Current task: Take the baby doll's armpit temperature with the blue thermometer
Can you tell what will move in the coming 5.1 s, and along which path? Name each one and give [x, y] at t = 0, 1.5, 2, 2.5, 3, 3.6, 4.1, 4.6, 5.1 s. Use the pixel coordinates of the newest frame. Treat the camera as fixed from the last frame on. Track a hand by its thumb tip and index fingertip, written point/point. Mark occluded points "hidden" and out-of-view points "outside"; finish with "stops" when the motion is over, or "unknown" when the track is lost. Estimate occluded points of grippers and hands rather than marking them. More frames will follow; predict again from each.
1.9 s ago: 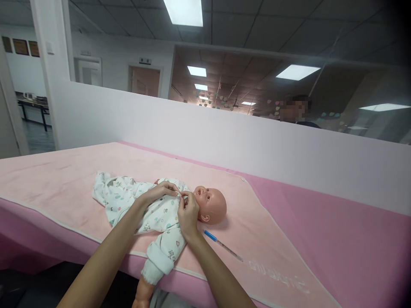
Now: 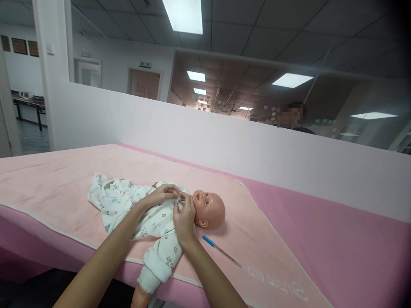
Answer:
left hand: [179, 196]/[181, 194] [163, 198]/[166, 195] [161, 197]/[166, 189] [162, 203]/[169, 191] [162, 204]/[170, 192] [157, 204]/[167, 189] [160, 200]/[166, 189] stops
right hand: [179, 203]/[178, 194] [165, 204]/[162, 203] [164, 201]/[161, 202] [164, 201]/[160, 199] [164, 201]/[160, 199] [163, 201]/[160, 201] [164, 200]/[161, 201] [159, 204]/[159, 202] [161, 202]/[160, 200]

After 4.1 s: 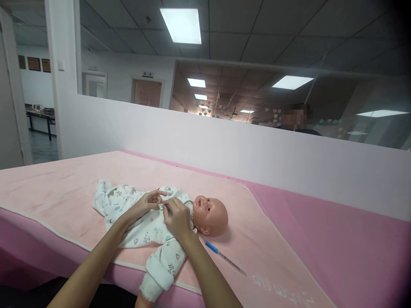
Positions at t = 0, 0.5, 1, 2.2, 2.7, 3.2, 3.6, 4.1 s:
left hand: [161, 205]/[167, 194] [163, 202]/[168, 195] [161, 204]/[167, 196] [149, 208]/[154, 204] [150, 215]/[153, 211] [150, 216]/[152, 213] [149, 217]/[151, 214] [148, 218]/[149, 213]
right hand: [165, 205]/[163, 206] [161, 210]/[160, 208] [162, 207]/[162, 205] [154, 206]/[154, 208] [155, 205]/[155, 209] [151, 208]/[153, 210] stops

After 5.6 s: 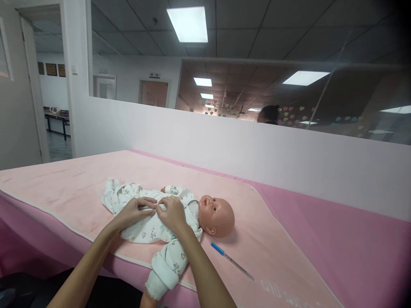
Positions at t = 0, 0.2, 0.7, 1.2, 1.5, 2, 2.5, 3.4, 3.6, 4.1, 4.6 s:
blue-capped thermometer: [232, 261] [232, 261] [232, 261] [240, 237] [253, 171] [261, 156] [304, 167] [226, 250] stops
white patterned baby onesie: [152, 223] [152, 224] [149, 215] [149, 215] [149, 215] [149, 215] [149, 215] [149, 215] [154, 212] [154, 220] [155, 221]
left hand: [155, 211]/[157, 208] [156, 211]/[156, 212] [166, 196]/[168, 195] [191, 199]/[191, 204] [191, 207]/[192, 206] [190, 206]/[192, 204] [190, 206]/[193, 205] [187, 206]/[192, 202] [186, 204]/[191, 199] stops
right hand: [159, 205]/[159, 207] [159, 207]/[156, 205] [242, 258]/[244, 251] [254, 236]/[256, 256] [274, 165]/[274, 194] [261, 156]/[273, 173] [275, 167]/[284, 189] [244, 235]/[245, 245] [206, 208]/[202, 212] [186, 208]/[178, 196] [184, 209]/[176, 199]

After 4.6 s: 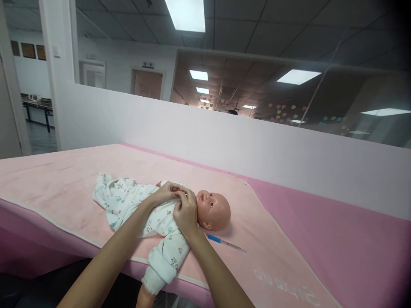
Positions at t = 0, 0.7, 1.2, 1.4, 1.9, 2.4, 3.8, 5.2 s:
left hand: [181, 196]/[188, 193] [184, 196]/[188, 192] [184, 197]/[188, 191] [184, 196]/[188, 191] [183, 196]/[188, 191] [183, 190]/[187, 188] [165, 200]/[170, 192] [165, 200]/[170, 193]
right hand: [181, 203]/[174, 193] [183, 202]/[180, 185] [184, 201]/[183, 184] [184, 199]/[184, 184] [184, 198]/[180, 186] [185, 199]/[178, 188] [165, 204]/[165, 202] [167, 204]/[164, 206]

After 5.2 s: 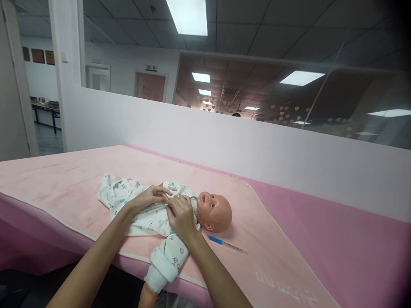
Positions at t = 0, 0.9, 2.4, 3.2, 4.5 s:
left hand: [168, 201]/[172, 195] [168, 200]/[169, 196] [169, 197]/[170, 197] [153, 208]/[155, 209] [151, 209]/[153, 206]

